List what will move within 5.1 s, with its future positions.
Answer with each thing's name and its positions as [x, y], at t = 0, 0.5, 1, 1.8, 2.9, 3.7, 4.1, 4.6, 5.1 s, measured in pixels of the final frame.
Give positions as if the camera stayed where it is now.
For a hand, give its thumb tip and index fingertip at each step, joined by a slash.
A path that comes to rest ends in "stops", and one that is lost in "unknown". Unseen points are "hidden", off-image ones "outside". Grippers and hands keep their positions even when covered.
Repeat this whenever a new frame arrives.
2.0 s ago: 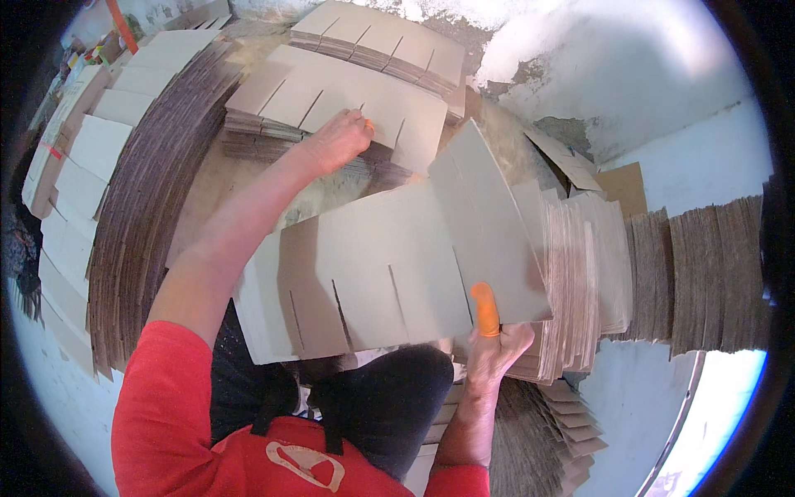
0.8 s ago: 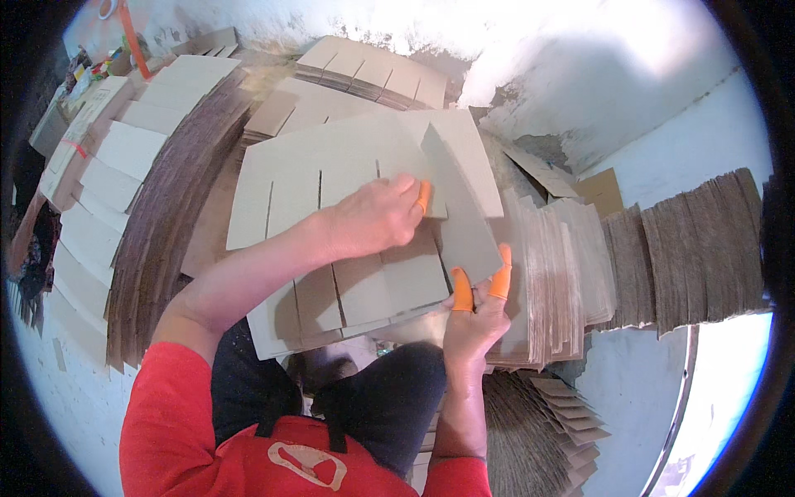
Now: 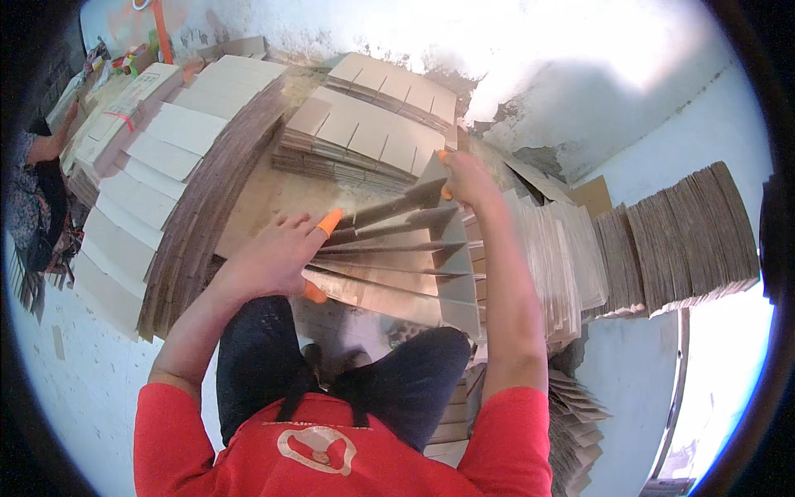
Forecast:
cardboard divider grid: [385, 242] [368, 244] [376, 244] [370, 239] [382, 244] [361, 236] stops
long slotted cardboard sheet: [379, 209] [350, 205] [360, 196] [353, 179] [367, 185] hidden hidden hidden hidden
slotted cardboard sheet: hidden hidden hidden [507, 251] [555, 224] [482, 210] [476, 203] [479, 207] [469, 208]
left hand: [320, 288]/[333, 216] [288, 229]/[279, 177] [261, 192]/[274, 190] [386, 213]/[386, 199] [367, 273]/[369, 249] [388, 284]/[389, 269] [371, 258]/[363, 252] stops
right hand: [450, 184]/[443, 159] [474, 252]/[491, 235] [481, 298]/[476, 269] [455, 211]/[459, 207] [564, 277]/[582, 265] [534, 273]/[559, 236] [527, 268]/[554, 230] [531, 267]/[554, 231] [519, 273]/[540, 234]

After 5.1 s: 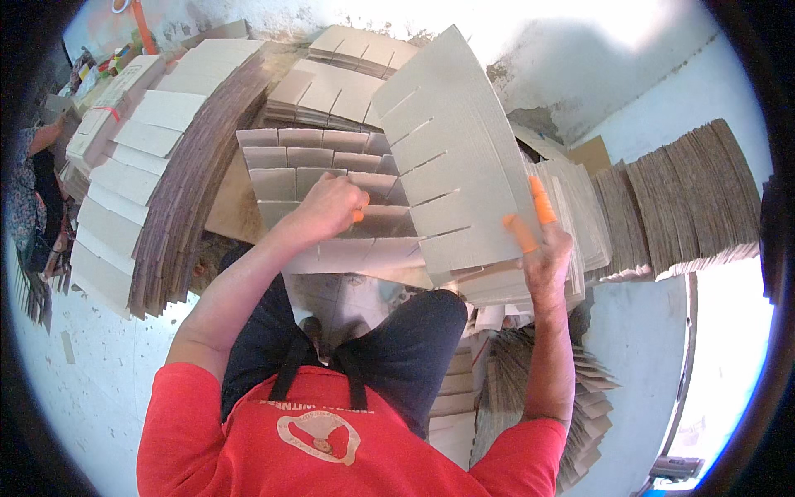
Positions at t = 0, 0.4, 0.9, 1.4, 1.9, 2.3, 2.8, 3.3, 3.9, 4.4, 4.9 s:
cardboard divider grid: [342, 199] [336, 199] [348, 199] [361, 205] [364, 201] [358, 202] [330, 193] stops
slotted cardboard sheet: [453, 159] [434, 169] [406, 185] [394, 196] [399, 191] [395, 194] hidden hidden hidden hidden hidden
slotted cardboard sheet: hidden hidden hidden [503, 218] [504, 219] [564, 142] [402, 152] [401, 153] [386, 151] [377, 155] [372, 165]
left hand: [357, 217]/[349, 212] [367, 210]/[353, 204] [337, 136]/[336, 126] [331, 131]/[328, 121] [340, 230]/[343, 190] [325, 254]/[321, 219] [337, 250]/[340, 237] [337, 246]/[333, 247] [337, 244]/[337, 238] stops
right hand: [510, 224]/[530, 182] [490, 227]/[508, 186] [444, 246]/[454, 193] [435, 245]/[441, 225] [524, 251]/[540, 241] [577, 210]/[611, 188] [464, 195]/[486, 135] [455, 184]/[471, 130] [446, 188]/[457, 135] [441, 196]/[454, 138] [427, 215]/[439, 161]

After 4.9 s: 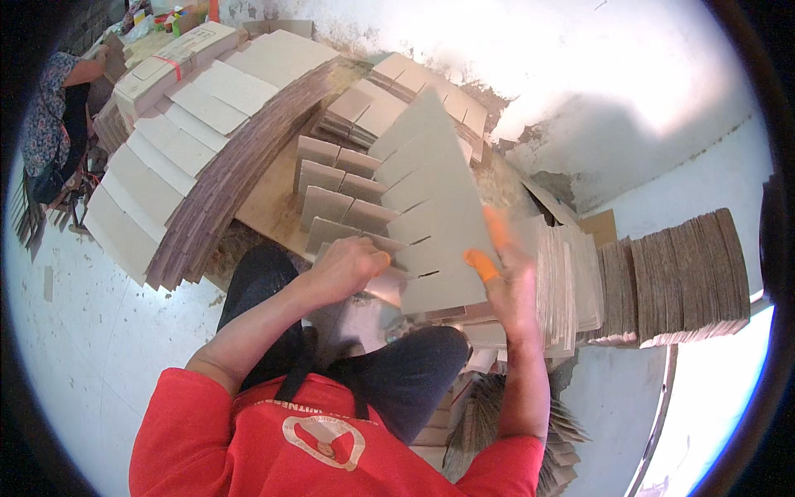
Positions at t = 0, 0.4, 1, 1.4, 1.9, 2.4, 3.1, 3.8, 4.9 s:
cardboard divider grid: [366, 217] [386, 223] [402, 225] [405, 227] [399, 231] [403, 229] [403, 229] [403, 229] [355, 226]
slotted cardboard sheet: [432, 205] [414, 208] [410, 209] [412, 216] [393, 231] [397, 227] [397, 227] [397, 227] hidden
slotted cardboard sheet: hidden hidden hidden hidden [526, 276] [520, 281] [570, 242] [616, 215] [416, 192]
left hand: [374, 268]/[379, 263] [377, 261]/[379, 257] [382, 268]/[375, 264] [360, 160]/[373, 160] [348, 160]/[372, 152] [357, 147]/[361, 132] [290, 199]/[288, 178] [304, 237]/[306, 193] [337, 252]/[338, 249]
right hand: [470, 260]/[489, 216] [437, 259]/[449, 211] [424, 283]/[423, 280] [422, 291]/[421, 284] [451, 273]/[462, 254] [519, 305]/[539, 302] [583, 289]/[584, 288] [612, 277]/[625, 275] [468, 221]/[491, 186]

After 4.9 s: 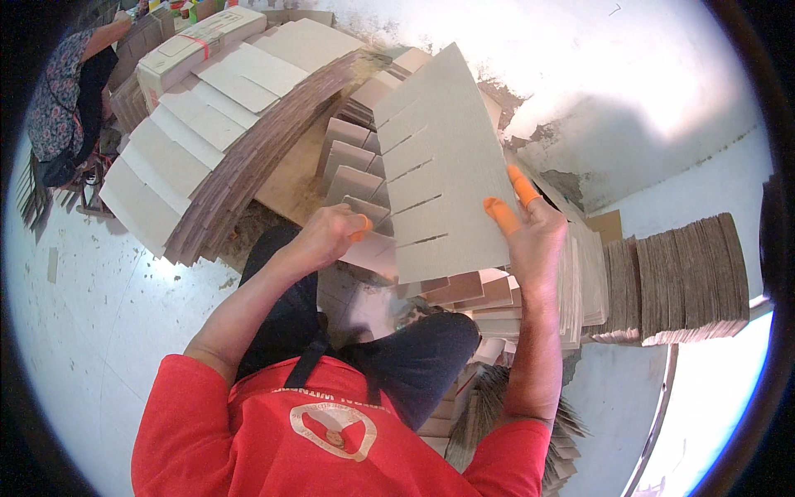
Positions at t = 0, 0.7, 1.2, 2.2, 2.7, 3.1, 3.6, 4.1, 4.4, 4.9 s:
cardboard divider grid: [373, 211] [416, 211] [414, 208] [410, 106] [259, 63] [271, 62] [269, 56] [269, 56] hidden hidden
slotted cardboard sheet: [445, 174] [395, 179] [384, 187] hidden hidden hidden hidden hidden hidden hidden
slotted cardboard sheet: hidden hidden hidden hidden [512, 267] [518, 267] [516, 180] [431, 169] [531, 212] [511, 207]
left hand: [359, 233]/[360, 230] [367, 231]/[367, 231] [360, 239]/[371, 225] [445, 169]/[466, 160] [246, 119]/[247, 108] [259, 122]/[264, 108] [393, 167]/[386, 143] [394, 155]/[397, 147] [437, 162]/[436, 141] [429, 159]/[431, 154]
right hand: [489, 204]/[511, 173] [418, 227]/[423, 216] [394, 240]/[408, 214] [519, 251]/[545, 226] [527, 283]/[547, 275] [542, 284]/[553, 279] [554, 245]/[561, 233] [448, 213]/[452, 203] [520, 261]/[523, 262] [509, 248]/[512, 240]

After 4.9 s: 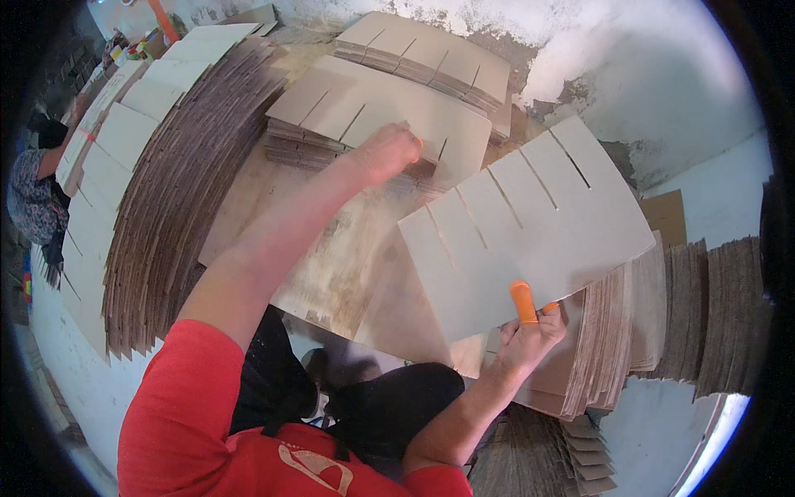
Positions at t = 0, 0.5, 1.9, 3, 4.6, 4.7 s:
slotted cardboard sheet: [528, 230] [538, 228] [530, 211] [535, 200] [525, 201] [525, 202]
long slotted cardboard sheet: [379, 114] [376, 117] [348, 245] [365, 265] [357, 326] [357, 326]
long slotted cardboard sheet: hidden hidden [385, 118] [360, 138] [368, 263] [368, 263]
long slotted cardboard sheet: hidden hidden hidden [386, 85] [368, 125] [366, 129]
left hand: [407, 161]/[408, 153] [409, 157]/[418, 149] [431, 306]/[444, 257] [399, 188]/[402, 174] [407, 169]/[422, 154] [406, 174]/[421, 158]
right hand: [524, 298]/[528, 285] [523, 303]/[525, 288] [488, 298]/[489, 302] [485, 291]/[485, 288] [467, 274]/[476, 283] [466, 274]/[474, 283]

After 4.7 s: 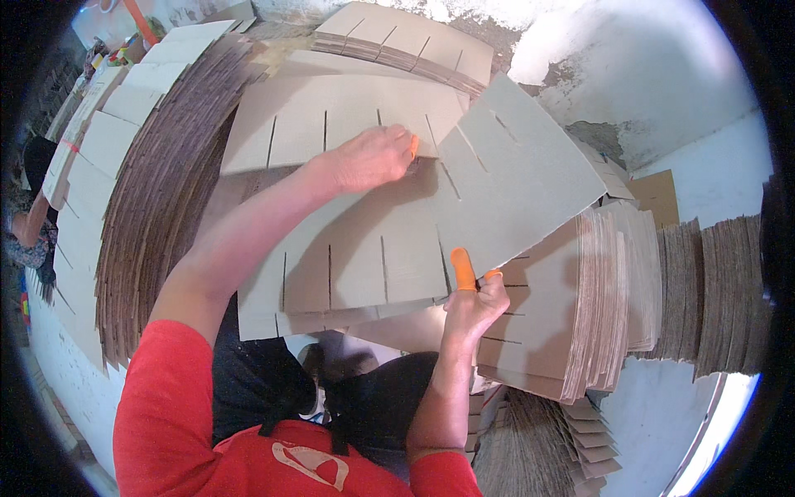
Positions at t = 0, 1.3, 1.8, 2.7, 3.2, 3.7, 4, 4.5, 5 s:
slotted cardboard sheet: [512, 184] [512, 202] [512, 200] [523, 219] [522, 222] [522, 216] [512, 208] [526, 195] [537, 226]
long slotted cardboard sheet: [345, 119] [365, 254] [363, 243] hidden hidden hidden hidden hidden hidden
long slotted cardboard sheet: [366, 65] [366, 65] [357, 98] [367, 224] [385, 236] [383, 239] [368, 242] [349, 279] [277, 346]
long slotted cardboard sheet: hidden hidden hidden [363, 102] [365, 105] [361, 101] [353, 91] [347, 111] [142, 138]
left hand: [389, 162]/[404, 145] [404, 180]/[400, 139] [394, 135]/[407, 119] [436, 288]/[432, 256] [388, 149]/[389, 141] [397, 126]/[407, 114] [399, 115]/[416, 98] [413, 173]/[432, 155] [366, 219]/[380, 203]
right hand: [456, 261]/[465, 269] [479, 268]/[480, 276] [471, 267]/[477, 277] [506, 281]/[512, 276] [503, 280]/[513, 273] [491, 279]/[505, 275] [483, 279]/[502, 273] [486, 288]/[526, 266] [481, 344]/[578, 304]

